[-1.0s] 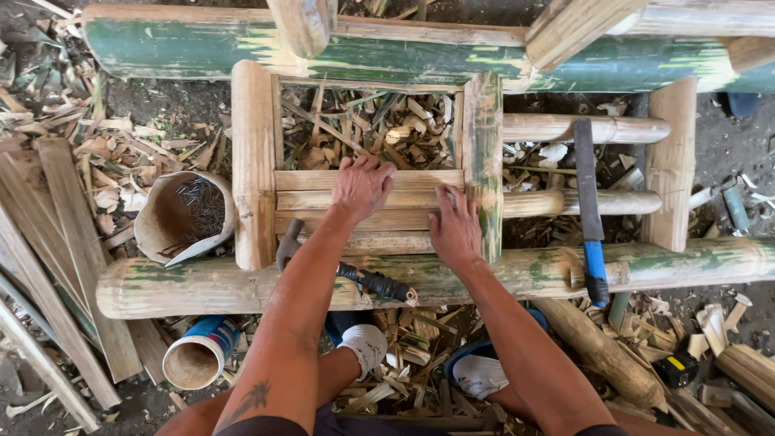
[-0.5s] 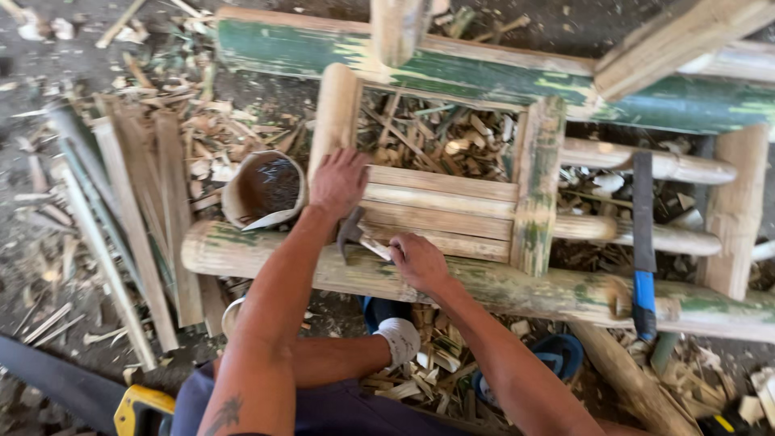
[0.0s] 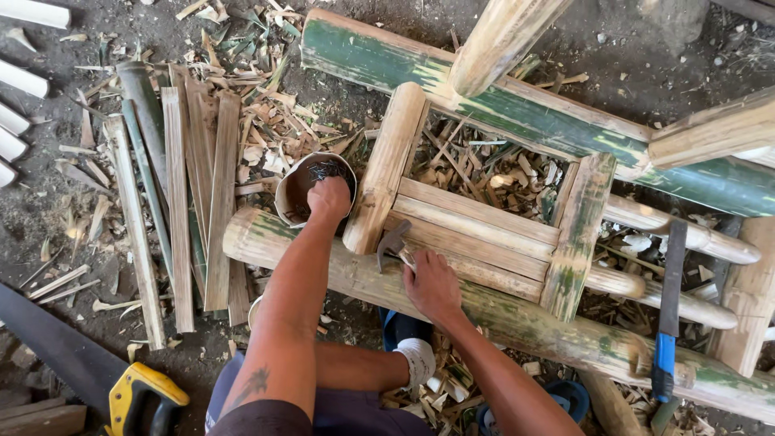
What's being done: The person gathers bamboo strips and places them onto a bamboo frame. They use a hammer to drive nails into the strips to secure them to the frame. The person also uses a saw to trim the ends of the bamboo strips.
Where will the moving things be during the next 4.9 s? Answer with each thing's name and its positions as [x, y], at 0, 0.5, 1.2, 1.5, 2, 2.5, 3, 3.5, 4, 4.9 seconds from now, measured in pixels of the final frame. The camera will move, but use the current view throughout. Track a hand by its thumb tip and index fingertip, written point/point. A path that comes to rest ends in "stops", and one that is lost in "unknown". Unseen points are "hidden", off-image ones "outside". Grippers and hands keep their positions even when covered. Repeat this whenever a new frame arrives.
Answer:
claw hammer with black-wrapped wooden handle: [406, 258] [408, 255] [424, 260] [494, 277] [539, 294] [598, 283] [600, 282] [577, 271] [607, 284] [572, 264]
small metal nail: hidden hidden hidden [442, 181] [499, 233] [546, 229] hidden hidden hidden hidden
left hand: [340, 195]/[338, 193] [336, 201]/[336, 199] [356, 175]/[353, 173] [458, 186]/[452, 175] [516, 237]/[515, 232] [557, 227]/[562, 219] [554, 236]/[553, 231] [555, 232]/[558, 230] [538, 225]/[529, 221] [532, 221]/[534, 217]
right hand: [405, 268]/[418, 259] [406, 268]/[419, 262] [422, 271]/[432, 274] [492, 286]/[495, 298] [542, 298]/[524, 303] [593, 306]/[591, 302] [604, 311]/[607, 302] [582, 300]/[581, 304] [603, 301]/[603, 296] [568, 290]/[561, 296]

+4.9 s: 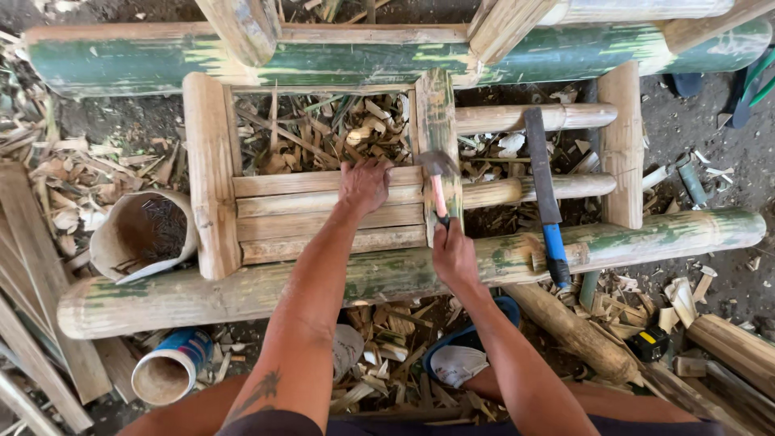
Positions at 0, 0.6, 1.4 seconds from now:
claw hammer with black-wrapped wooden handle: [440, 197] [418, 199] [267, 230]
left hand: [387, 170]/[392, 164] [327, 191]/[324, 165] [181, 229]/[186, 229]
right hand: [439, 226]/[439, 233] [418, 230]/[425, 225] [272, 258]/[281, 255]

